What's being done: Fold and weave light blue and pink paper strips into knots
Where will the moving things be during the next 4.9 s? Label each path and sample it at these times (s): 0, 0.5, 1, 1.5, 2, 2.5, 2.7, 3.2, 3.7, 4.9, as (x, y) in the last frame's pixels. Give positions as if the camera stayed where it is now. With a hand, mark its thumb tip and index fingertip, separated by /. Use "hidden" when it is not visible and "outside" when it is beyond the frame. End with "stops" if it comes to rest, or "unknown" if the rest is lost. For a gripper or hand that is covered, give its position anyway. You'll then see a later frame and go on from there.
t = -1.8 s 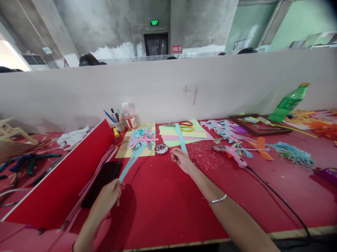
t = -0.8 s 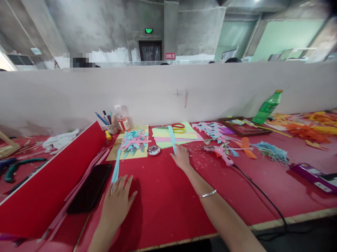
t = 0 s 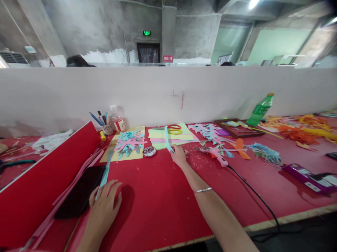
bunch of light blue paper strips: (105, 177) (102, 192) stops
light blue paper strip: (168, 140) (155, 161) (162, 191) (164, 191) (165, 195) (166, 195) (166, 195) (168, 198) stops
left hand: (119, 193)/(121, 184) (151, 192)/(160, 180) (168, 199)/(167, 190) (169, 195)/(167, 190) (165, 200)/(165, 199) (153, 200)/(152, 202) (151, 203)/(150, 205) (153, 208)/(155, 207) (146, 205)/(143, 210) (136, 206)/(138, 207)
right hand: (172, 151)/(171, 148) (171, 171)/(170, 172) (187, 193)/(185, 194) (180, 192)/(180, 193) (171, 199)/(171, 199) (170, 197)/(172, 199) (172, 198)/(172, 199) (165, 203)/(166, 204) (162, 200)/(166, 201) (163, 200)/(166, 199)

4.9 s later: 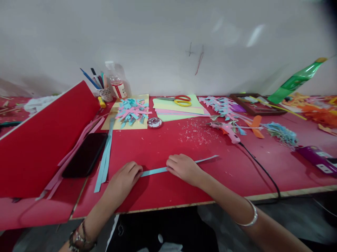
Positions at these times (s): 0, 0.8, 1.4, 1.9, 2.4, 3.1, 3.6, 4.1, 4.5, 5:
left hand: (140, 172)/(142, 173) (160, 172)/(159, 171) (166, 171)/(166, 171) (168, 172)/(167, 172) (168, 172)/(166, 172) (180, 170)/(176, 169) (177, 168)/(175, 169) (176, 167)/(174, 168) (176, 169)/(173, 169) (172, 172)/(172, 171)
right hand: (167, 168)/(170, 168) (175, 168)/(177, 168) (178, 168)/(181, 169) (187, 168)/(189, 169) (189, 167)/(193, 168) (193, 168)/(194, 167) (197, 164)/(199, 165) (204, 161)/(206, 164) (207, 160)/(210, 162) (184, 172)/(179, 171)

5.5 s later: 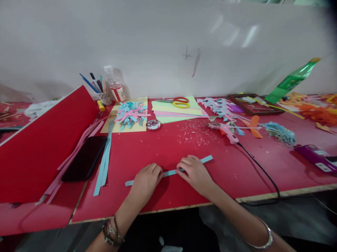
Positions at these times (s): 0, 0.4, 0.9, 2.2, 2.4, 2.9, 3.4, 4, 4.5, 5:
light blue paper strip: (170, 173) (169, 173) (172, 174) (170, 173) (172, 172) (173, 173) (173, 173) (173, 172) (167, 171) (178, 170)
left hand: (161, 174)/(159, 175) (151, 176)/(150, 177) (150, 181)/(153, 178) (137, 187)/(147, 178) (162, 202)/(160, 182) (164, 203)/(159, 179) (162, 203)/(158, 179) (153, 190)/(155, 174) (155, 182)/(153, 180) (162, 184)/(159, 186)
right hand: (177, 170)/(179, 172) (178, 169)/(179, 171) (162, 177)/(162, 179) (161, 175)/(163, 175) (161, 175)/(163, 175) (185, 169)/(187, 169) (201, 165)/(203, 165) (213, 161)/(211, 158) (215, 165)/(208, 163) (219, 163)/(212, 162)

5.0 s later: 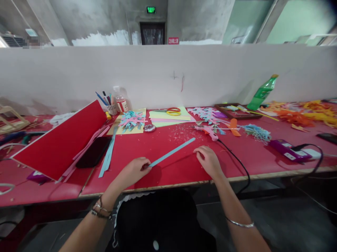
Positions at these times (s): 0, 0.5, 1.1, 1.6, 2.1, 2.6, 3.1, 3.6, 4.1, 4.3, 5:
light blue paper strip: (164, 157) (155, 157) (153, 159) (152, 161) (155, 152) (164, 144) (168, 145) (175, 151) (172, 150) (168, 147) (157, 153)
left hand: (151, 167)/(150, 170) (148, 165)/(146, 170) (140, 167)/(145, 164) (143, 166)/(149, 166) (137, 147)/(147, 154) (150, 146)/(151, 152) (143, 139)/(145, 144) (147, 142)/(148, 146) (147, 142)/(148, 146) (144, 139)/(145, 143) (142, 137)/(145, 141)
right hand: (199, 153)/(194, 153) (198, 153)/(193, 152) (198, 152)/(195, 146) (151, 163)/(148, 159) (156, 152)/(155, 155) (153, 147)/(155, 150) (154, 141)/(155, 147) (154, 144)/(155, 149) (152, 145)/(152, 146) (154, 144)/(155, 149) (148, 145)/(144, 151)

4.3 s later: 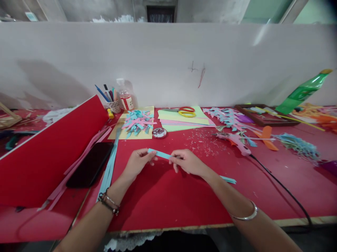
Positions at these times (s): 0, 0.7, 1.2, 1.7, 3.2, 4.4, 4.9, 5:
light blue paper strip: (190, 165) (174, 173) (166, 192) (170, 190) (160, 188) (159, 182) (178, 153) (179, 152)
left hand: (156, 151)/(157, 156) (154, 149)/(156, 153) (174, 157)/(166, 163) (174, 154)/(172, 163) (179, 157)/(176, 166) (179, 157)/(177, 165) (177, 158)/(175, 167) (176, 158)/(175, 167)
right hand: (170, 159)/(170, 165) (162, 162)/(156, 169) (180, 144)/(173, 148) (174, 151)/(173, 155) (173, 152)/(175, 160) (177, 149)/(182, 162) (194, 133)/(196, 146) (195, 132)/(194, 145)

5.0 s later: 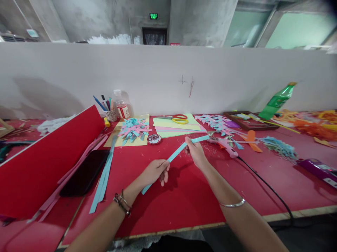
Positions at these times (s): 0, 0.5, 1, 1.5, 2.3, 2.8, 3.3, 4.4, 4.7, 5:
light blue paper strip: (173, 156) (170, 156) (181, 145) (189, 140) (164, 171) (167, 174) (167, 179) (179, 171) (176, 165) (160, 157)
left hand: (170, 162)/(169, 171) (169, 160)/(170, 169) (168, 161)/(167, 169) (160, 161)/(159, 170) (164, 157)/(164, 159) (159, 153)/(161, 158) (159, 151)/(164, 156) (166, 161)/(162, 170) (162, 156)/(159, 165) (148, 146)/(147, 154)
right hand: (186, 138)/(186, 150) (170, 152)/(173, 161) (174, 148)/(179, 159) (182, 140)/(185, 152) (160, 168)/(164, 179) (162, 162)/(163, 172) (161, 162)/(164, 171) (168, 162)/(165, 163) (169, 161)/(171, 165) (170, 164)/(172, 168)

